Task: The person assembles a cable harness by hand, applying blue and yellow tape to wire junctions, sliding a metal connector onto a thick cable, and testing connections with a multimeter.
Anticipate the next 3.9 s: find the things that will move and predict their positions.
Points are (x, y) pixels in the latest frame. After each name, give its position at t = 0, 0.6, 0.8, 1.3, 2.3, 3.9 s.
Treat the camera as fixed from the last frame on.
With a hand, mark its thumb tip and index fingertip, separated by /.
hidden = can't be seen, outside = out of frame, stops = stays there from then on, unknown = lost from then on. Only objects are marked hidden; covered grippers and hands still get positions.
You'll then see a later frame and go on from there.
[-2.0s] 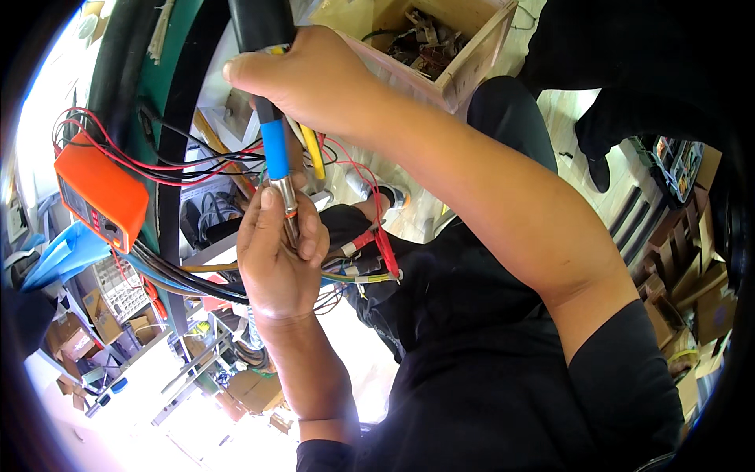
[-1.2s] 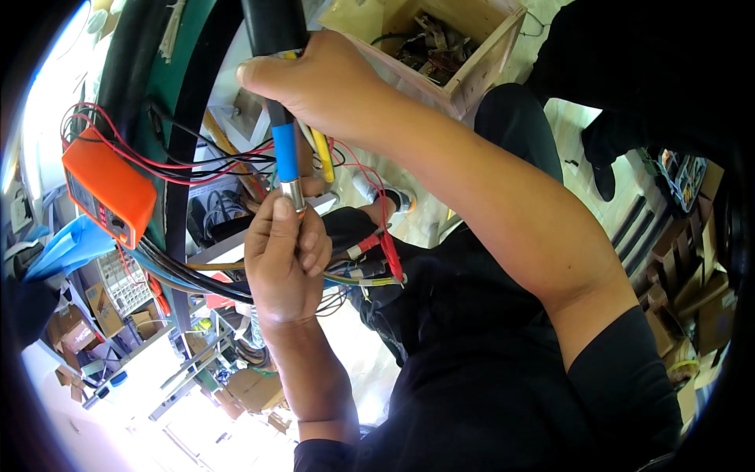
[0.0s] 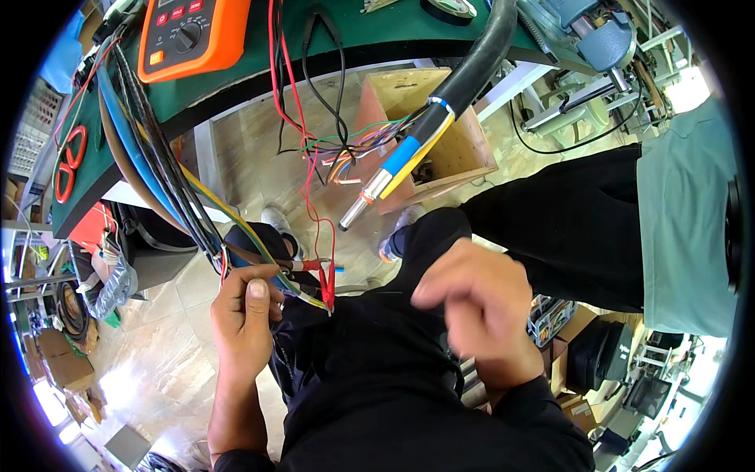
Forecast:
left hand: (257, 278)/(272, 270) (247, 304)/(260, 297) (266, 286)/(276, 279) (169, 263)/(170, 246) (73, 121)/(54, 129) (75, 124)/(71, 141)
right hand: (447, 297)/(423, 295) (501, 297)/(489, 320) (483, 277)/(466, 276) (491, 254)/(476, 248) (526, 70)/(515, 46) (498, 66)/(521, 51)

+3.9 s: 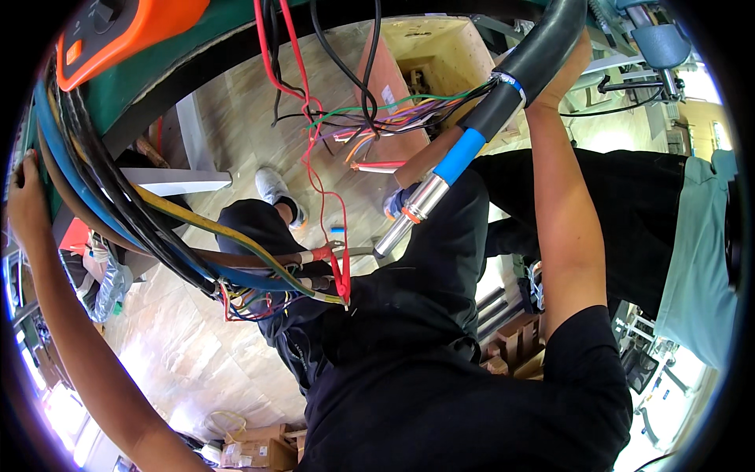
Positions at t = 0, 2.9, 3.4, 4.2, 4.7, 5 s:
right hand: (545, 33)/(574, 22) (549, 23)/(563, 7) (542, 29)/(563, 13) (544, 59)/(568, 19) stops

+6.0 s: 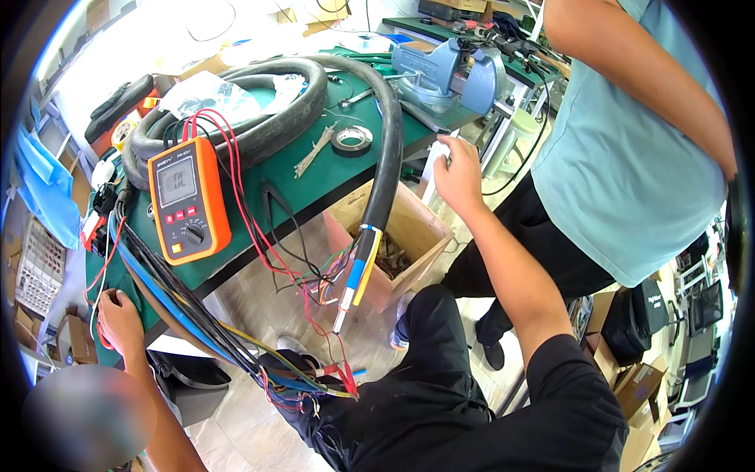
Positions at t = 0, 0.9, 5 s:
left hand: (117, 293)/(112, 295) (106, 300)/(100, 300) (93, 295)/(91, 299)
right hand: (442, 156)/(441, 141) (419, 100)/(412, 99) (423, 96)/(423, 99)

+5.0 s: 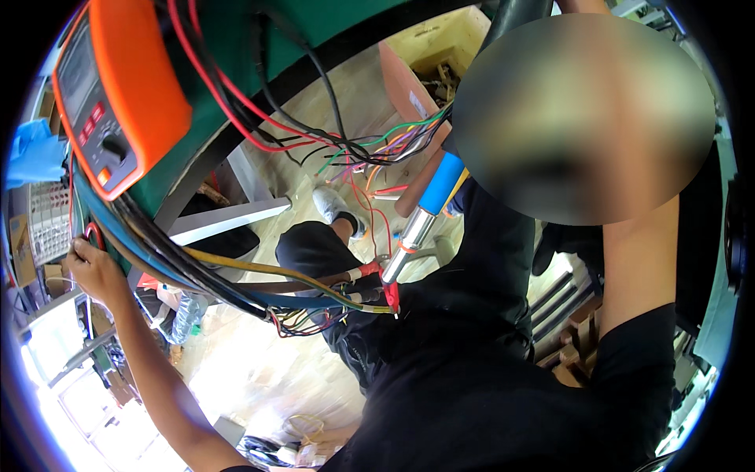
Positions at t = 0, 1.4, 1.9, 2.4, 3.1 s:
left hand: (78, 240)/(80, 240) (369, 339)/(369, 334) (374, 342)/(382, 329) (385, 324)/(386, 320) (332, 369)/(344, 367)
right hand: outside (443, 174)/(438, 176) (445, 178)/(441, 180) stops

